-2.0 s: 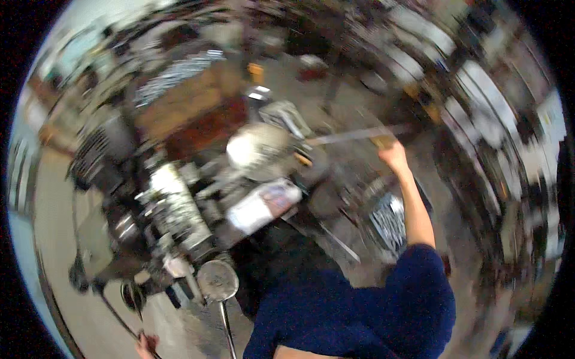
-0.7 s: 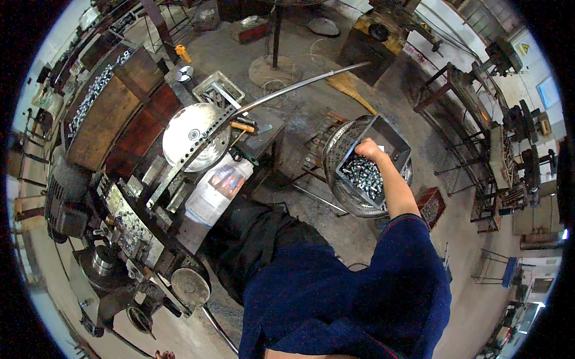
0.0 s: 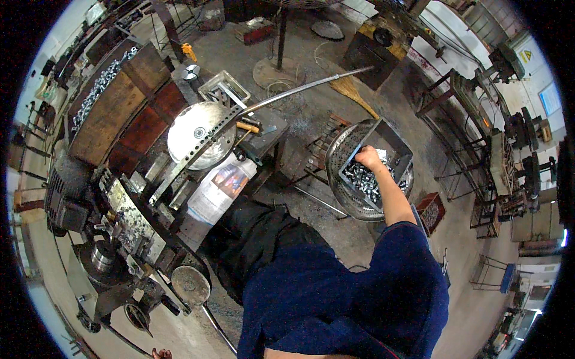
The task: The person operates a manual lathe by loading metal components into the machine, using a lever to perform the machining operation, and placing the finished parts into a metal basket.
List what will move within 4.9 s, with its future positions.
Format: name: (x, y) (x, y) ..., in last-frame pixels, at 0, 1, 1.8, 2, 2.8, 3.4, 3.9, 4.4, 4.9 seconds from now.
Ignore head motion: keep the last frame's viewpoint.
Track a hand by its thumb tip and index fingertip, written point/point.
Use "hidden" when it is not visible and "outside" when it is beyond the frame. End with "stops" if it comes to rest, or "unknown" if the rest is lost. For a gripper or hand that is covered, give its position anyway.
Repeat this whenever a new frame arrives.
long dark bent clamping lever: hidden (144, 351) outside outside outside stops
steel feed lever on round disc: (310, 85) (310, 85) (310, 85) (310, 85) (310, 85) (309, 102) (296, 156) (311, 98) (309, 79)
lathe tool carriage: (133, 220) (133, 220) (133, 220) (133, 220) (133, 220) (151, 205) (143, 214) (150, 208) (155, 201)
small shiny metal fitting: hidden (266, 122) hidden hidden (116, 234) stops
right hand: (358, 157)/(359, 156) (284, 136)/(268, 131) (118, 247)/(117, 239) (115, 246)/(115, 239) (196, 153)/(186, 149) (321, 109)/(319, 98) (323, 177)/(326, 168) (319, 101)/(324, 94) (307, 84)/(309, 72)

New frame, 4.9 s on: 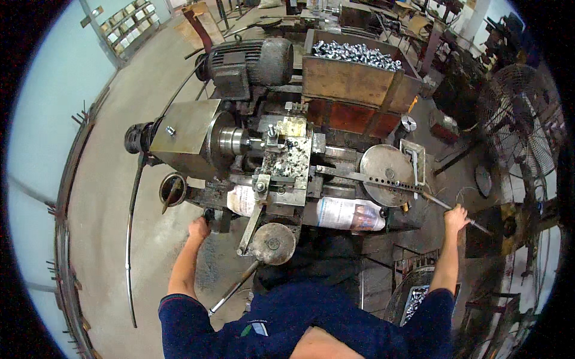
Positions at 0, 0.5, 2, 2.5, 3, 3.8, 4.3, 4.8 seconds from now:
long dark bent clamping lever: (130, 223) (130, 223) (146, 216) (149, 205) (137, 199) (146, 221) stops
small shiny metal fitting: hidden hidden hidden hidden hidden (353, 199) (254, 141) (251, 141)
left hand: (211, 224)/(203, 224) (171, 217)/(168, 208) (155, 231)/(156, 229) (152, 229)/(158, 225) (146, 215)/(150, 215) (153, 225)/(156, 224) (156, 227)/(157, 226) (156, 230)/(153, 229)
right hand: (450, 212)/(457, 206) (379, 194)/(385, 173) (381, 161)/(382, 139) (440, 290)/(442, 287) (421, 292)/(423, 293) (373, 220)/(363, 206) (263, 160)/(261, 151) (258, 160)/(258, 151)

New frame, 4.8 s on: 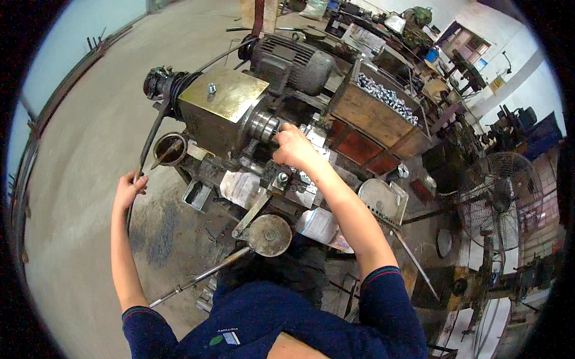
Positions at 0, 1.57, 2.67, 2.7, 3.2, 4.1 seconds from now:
long dark bent clamping lever: (141, 168) (121, 168) stops
steel feed lever on round disc: (418, 265) (421, 270) (373, 277) (375, 279) (418, 260) (419, 265)
lathe tool carriage: (307, 176) (307, 176) (295, 163) (294, 163) (288, 166) (307, 167)
left hand: (146, 180)/(142, 177) (181, 191)/(185, 185) (179, 198)/(176, 191) (179, 196)/(176, 188) (196, 195)/(188, 196) (149, 160)/(149, 151)
right hand: (281, 153)/(283, 145) (406, 247)/(410, 237) (369, 301)/(374, 305) (371, 300)/(377, 305) (416, 263)/(422, 262) (356, 200)/(361, 178)

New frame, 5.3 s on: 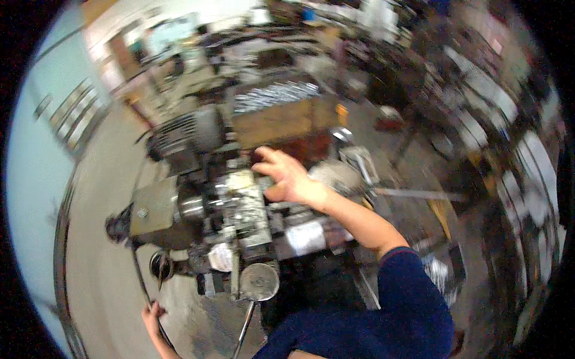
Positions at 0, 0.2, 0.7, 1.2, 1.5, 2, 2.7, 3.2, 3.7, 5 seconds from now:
long dark bent clamping lever: (146, 294) (140, 296) (133, 275) (144, 294) (145, 297) (149, 304) (151, 303) (129, 304) (135, 314) (135, 314)
steel feed lever on round disc: (418, 195) (418, 195) (418, 195) (418, 195) (418, 195) (418, 195) (418, 195) (418, 195) (418, 192) (386, 239)
lathe tool carriage: (244, 206) (244, 206) (244, 206) (244, 206) (244, 206) (244, 206) (244, 206) (244, 206) (244, 206) (236, 217)
small shiny metal fitting: hidden hidden hidden hidden hidden (228, 210) (216, 209) (208, 208) stops
left hand: (155, 304)/(155, 303) (154, 310)/(155, 310) (156, 295)/(157, 297) (149, 306)/(151, 309) (155, 307)/(157, 308) (157, 307)/(159, 308) (161, 317)/(154, 316) (135, 309)/(129, 307) (196, 293)/(196, 285) (201, 291)/(195, 291)
right hand: (272, 189)/(258, 166) (344, 229)/(340, 208) (425, 268)/(425, 264) (422, 261)/(424, 261) (436, 255)/(438, 251) (255, 229)/(236, 217) (210, 217)/(212, 210) (226, 215)/(220, 206) (392, 193)/(390, 186) (405, 266)/(409, 261)

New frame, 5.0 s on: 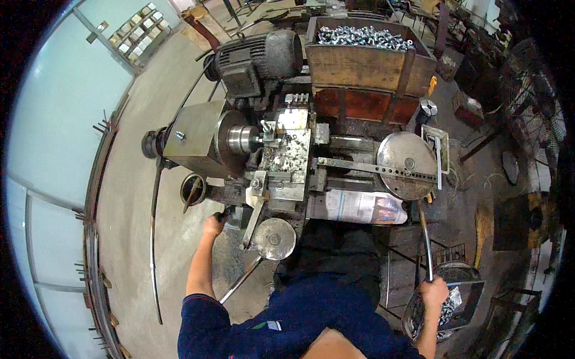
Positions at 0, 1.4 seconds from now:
steel feed lever on round disc: (428, 247) (481, 211)
left hand: (227, 215)/(222, 212) (144, 234)/(143, 236)
right hand: (428, 285)/(434, 283) (256, 159)/(255, 149)

